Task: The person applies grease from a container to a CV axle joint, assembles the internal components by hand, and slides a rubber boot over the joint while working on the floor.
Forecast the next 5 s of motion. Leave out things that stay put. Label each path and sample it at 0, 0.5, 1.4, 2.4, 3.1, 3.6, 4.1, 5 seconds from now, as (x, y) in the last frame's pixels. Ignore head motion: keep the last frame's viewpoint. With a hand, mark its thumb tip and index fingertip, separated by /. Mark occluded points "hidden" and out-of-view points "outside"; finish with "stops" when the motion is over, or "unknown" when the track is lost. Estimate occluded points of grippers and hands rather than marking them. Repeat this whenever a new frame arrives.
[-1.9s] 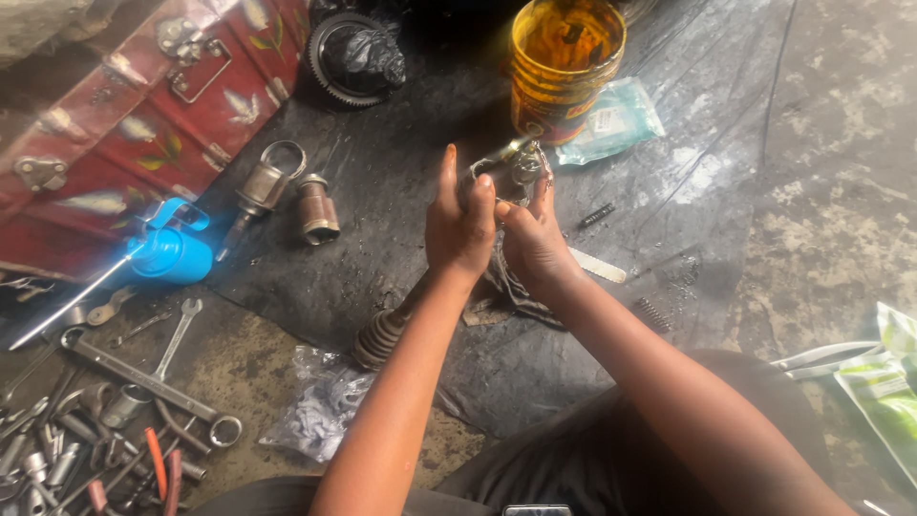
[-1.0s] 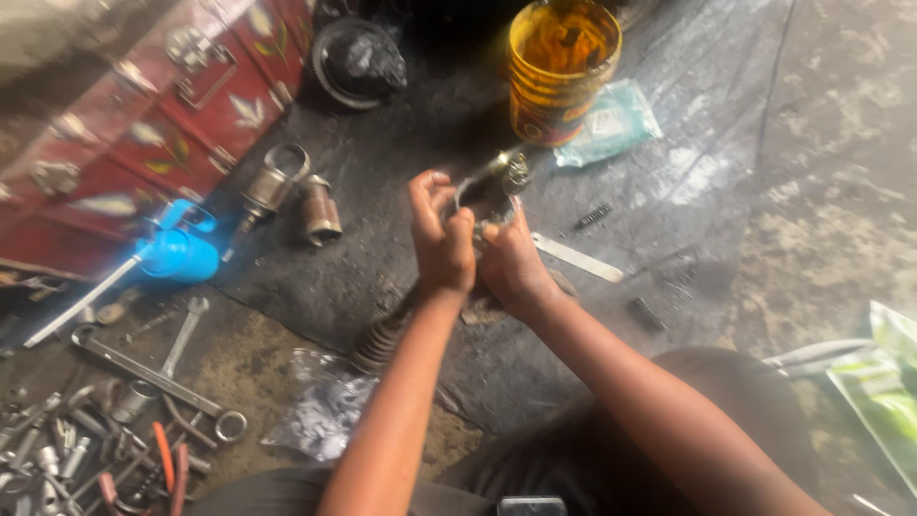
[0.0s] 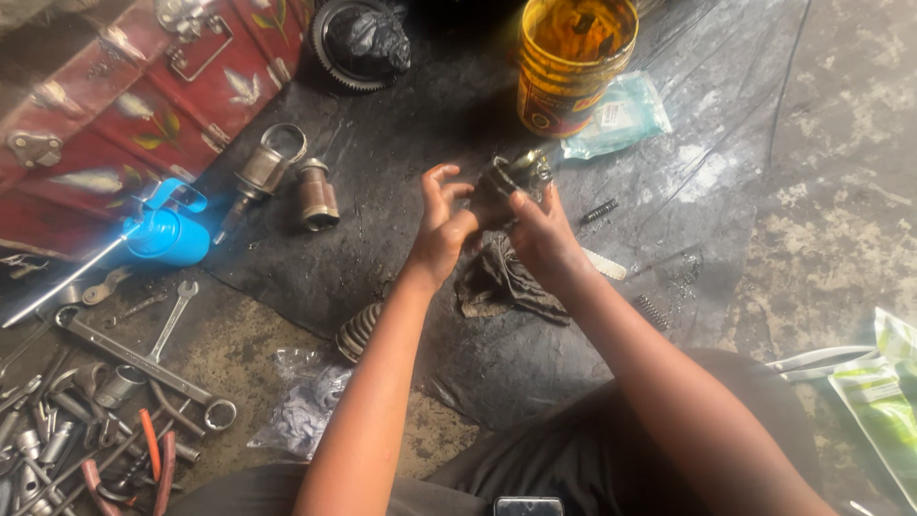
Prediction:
CV axle with ribbed rubber boots: (493, 201) (530, 193) (519, 219) (509, 227) (477, 231) (447, 219) (454, 219) (497, 220)
left hand: (473, 211)/(453, 170) (519, 250)/(506, 265) (514, 273)/(511, 278) (485, 221)/(502, 235) (466, 231)/(473, 220) (469, 233)/(435, 219) (493, 236)/(432, 225) (496, 240)/(468, 221)
right hand: (517, 197)/(519, 165) (554, 165)/(553, 130) (539, 211)/(515, 194) (519, 240)/(495, 193) (499, 264)/(472, 223) (519, 283)/(499, 246) (487, 272)/(486, 247) (520, 260)/(499, 249)

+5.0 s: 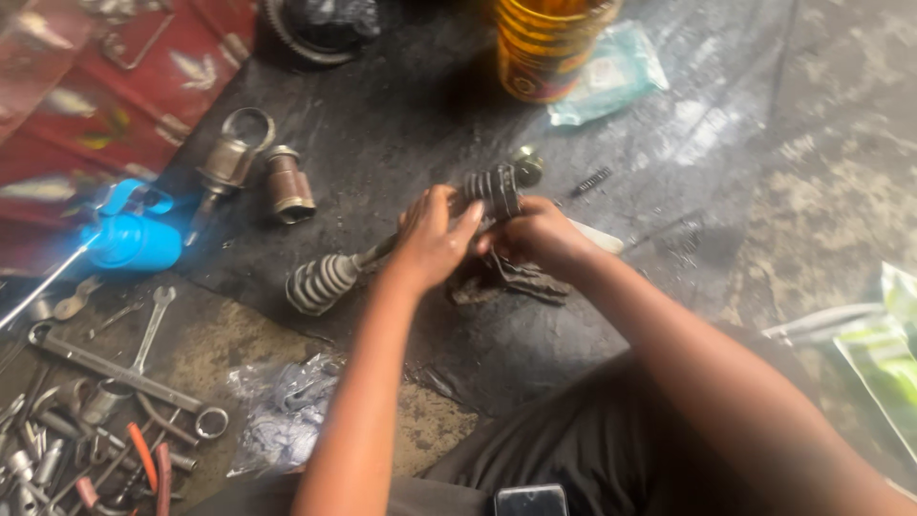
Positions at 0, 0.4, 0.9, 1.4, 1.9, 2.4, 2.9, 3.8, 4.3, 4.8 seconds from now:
CV axle with ribbed rubber boots: (481, 193) (464, 213) (462, 216) (463, 217) (442, 213) (453, 208) (445, 219) (451, 202) (393, 261) (396, 243)
left hand: (482, 215)/(452, 196) (459, 238)/(458, 235) (424, 200)/(425, 201) (440, 229)/(431, 231) (402, 193)/(398, 201) (416, 196)/(415, 207) (428, 255)/(438, 239) (432, 209)/(426, 199) (468, 239)/(457, 223) (461, 264)/(450, 198)
right hand: (508, 234)/(485, 224) (491, 245)/(476, 245) (494, 270)/(461, 244) (489, 262)/(471, 246) (489, 279)/(487, 281) (489, 259)/(462, 240) (489, 263)/(458, 257) (485, 237)/(469, 247) (480, 235)/(478, 159) (597, 65)/outside

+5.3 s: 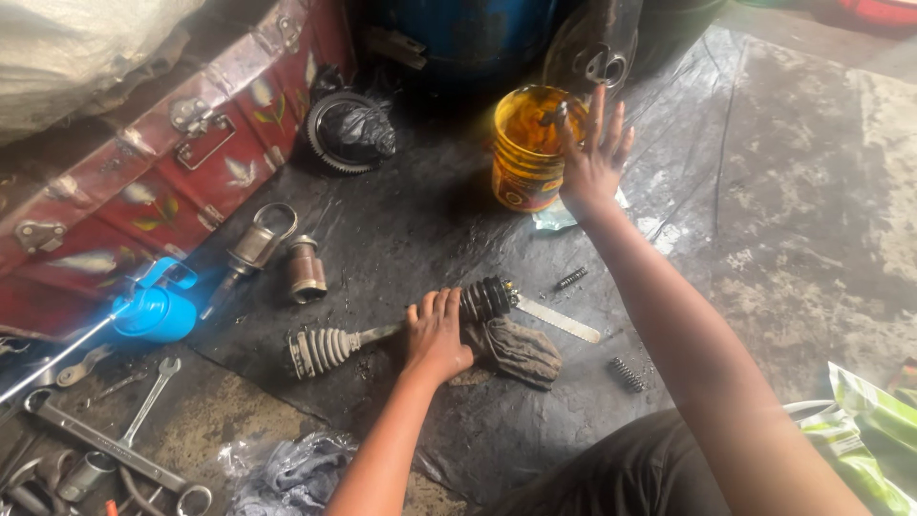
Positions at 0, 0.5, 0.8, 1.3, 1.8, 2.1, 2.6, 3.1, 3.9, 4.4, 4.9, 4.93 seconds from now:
CV axle with ribbed rubber boots: (391, 328) (391, 328) (391, 328) (391, 328) (391, 328) (391, 328) (391, 328) (391, 328) (391, 328) (414, 329) (475, 307) (474, 305)
left hand: (460, 344)/(454, 287) (461, 344)/(456, 287) (463, 347)/(456, 286) (462, 340)/(454, 282) (464, 347)/(455, 287) (465, 345)/(458, 286) (466, 344)/(458, 285) (463, 342)/(455, 282) (485, 331)/(461, 275) (517, 324)/(469, 277) (515, 311)/(487, 287) (506, 304)/(485, 284)
right hand: (576, 166)/(560, 114) (599, 193)/(575, 149) (615, 205)/(580, 166) (552, 193)/(563, 127) (582, 183)/(548, 134) (595, 195)/(571, 152) (516, 171)/(523, 125) (543, 192)/(531, 161) (551, 246)/(540, 222) (551, 294)/(538, 265) (558, 267)/(555, 233) (559, 264)/(557, 231)

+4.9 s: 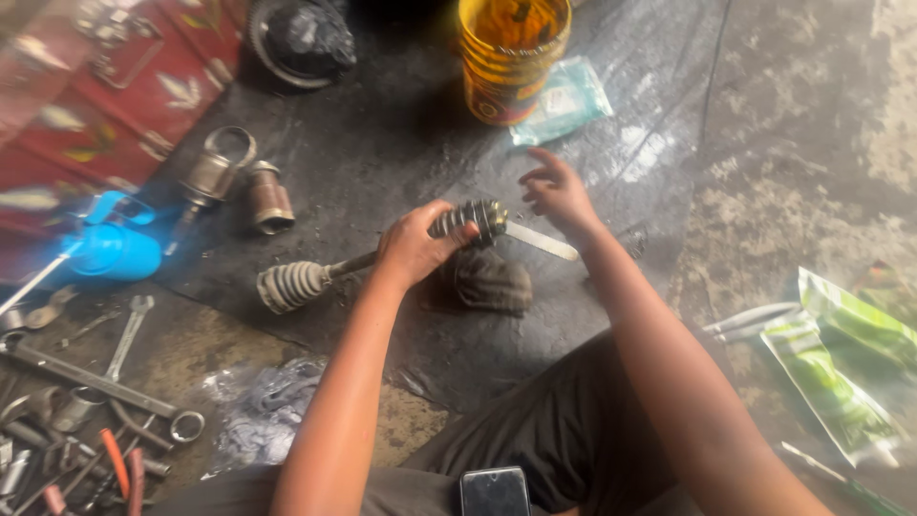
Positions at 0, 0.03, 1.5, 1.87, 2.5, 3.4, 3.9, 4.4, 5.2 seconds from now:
CV axle with ribbed rubber boots: (436, 229) (433, 227) (373, 130) (337, 115) (364, 105) (379, 145) (392, 148) (391, 135) (387, 142)
left hand: (477, 232)/(451, 210) (465, 223)/(448, 206) (377, 125)/outside (341, 150)/(319, 15) (342, 146)/(365, 25) (410, 182)/(378, 100) (442, 216)/(333, 18) (439, 176)/(408, 41) (420, 167)/(319, 22)
right hand: (530, 185)/(527, 149) (530, 182)/(528, 146) (335, 163)/(393, 25) (307, 157)/(349, 16) (343, 148)/(408, 7) (376, 158)/(394, 20) (394, 162)/(399, 12) (382, 143)/(436, 31) (415, 149)/(463, 38)

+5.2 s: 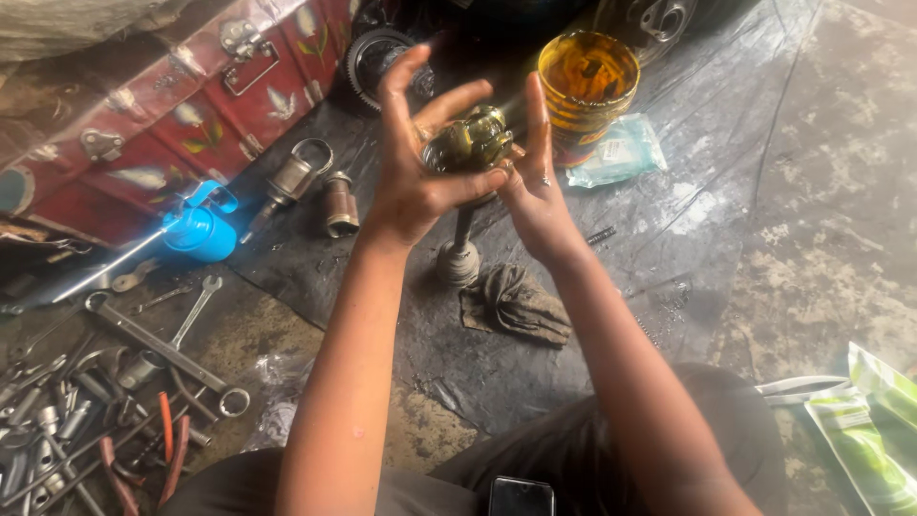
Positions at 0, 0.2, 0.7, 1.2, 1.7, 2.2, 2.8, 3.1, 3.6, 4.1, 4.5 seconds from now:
CV axle with ribbed rubber boots: (464, 162) (455, 151) (406, 130) (399, 144) (430, 147) (444, 152) (458, 147) (442, 148) (482, 144) (488, 174) (449, 183)
left hand: (500, 183)/(430, 60) (485, 175)/(458, 79) (444, 150)/(390, 70) (432, 166)/(390, 67) (471, 155)/(399, 79) (494, 153)/(406, 94) (478, 197)/(440, 103) (475, 177)/(489, 126) (532, 147)/(482, 99) (518, 187)/(457, 143) (484, 210)/(463, 136)
right hand: (491, 169)/(540, 82) (483, 168)/(540, 67) (476, 164)/(470, 113) (447, 148)/(406, 116) (482, 160)/(432, 141) (487, 188)/(444, 179) (475, 185)/(462, 176) (475, 191)/(457, 168) (529, 183)/(487, 171) (506, 223)/(480, 198) (492, 201)/(451, 194)

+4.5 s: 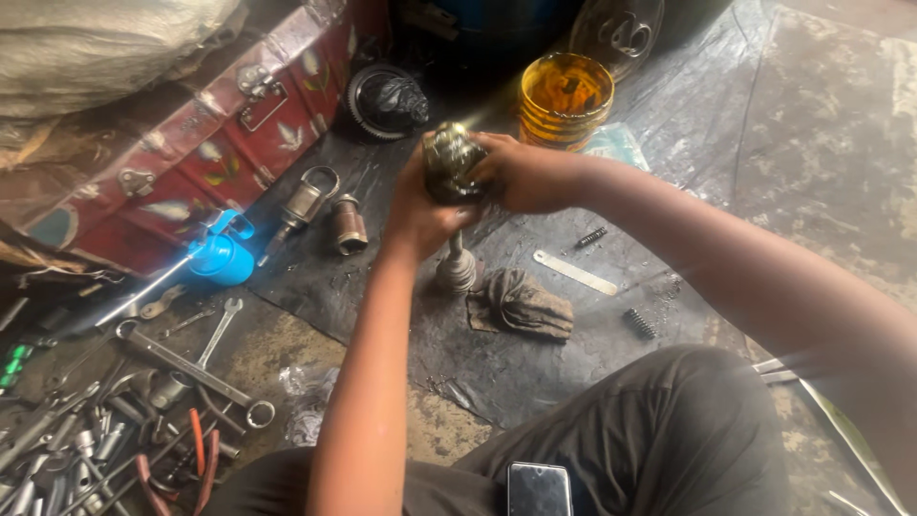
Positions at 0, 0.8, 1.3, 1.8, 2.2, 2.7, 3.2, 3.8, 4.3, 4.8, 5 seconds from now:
CV axle with ribbed rubber boots: (454, 182) (437, 141) (431, 150) (452, 148) (458, 141) (449, 162) (441, 151) (452, 149) (452, 136) (403, 209) (395, 206)
left hand: (488, 203)/(464, 139) (465, 125)/(410, 116) (451, 176)/(406, 107) (475, 139)/(432, 111) (479, 133)/(431, 117) (487, 184)/(436, 111) (470, 133)/(435, 110) (462, 135)/(432, 126) (494, 133)/(429, 107) (442, 196)/(376, 167) (436, 195)/(369, 167)
right hand: (494, 196)/(456, 193) (462, 187)/(439, 174) (450, 177)/(431, 167) (488, 185)/(445, 162) (484, 190)/(460, 176) (476, 190)/(453, 183) (475, 185)/(435, 169) (480, 192)/(436, 163) (541, 191)/(475, 163) (597, 134)/(578, 86) (596, 122)/(567, 76)

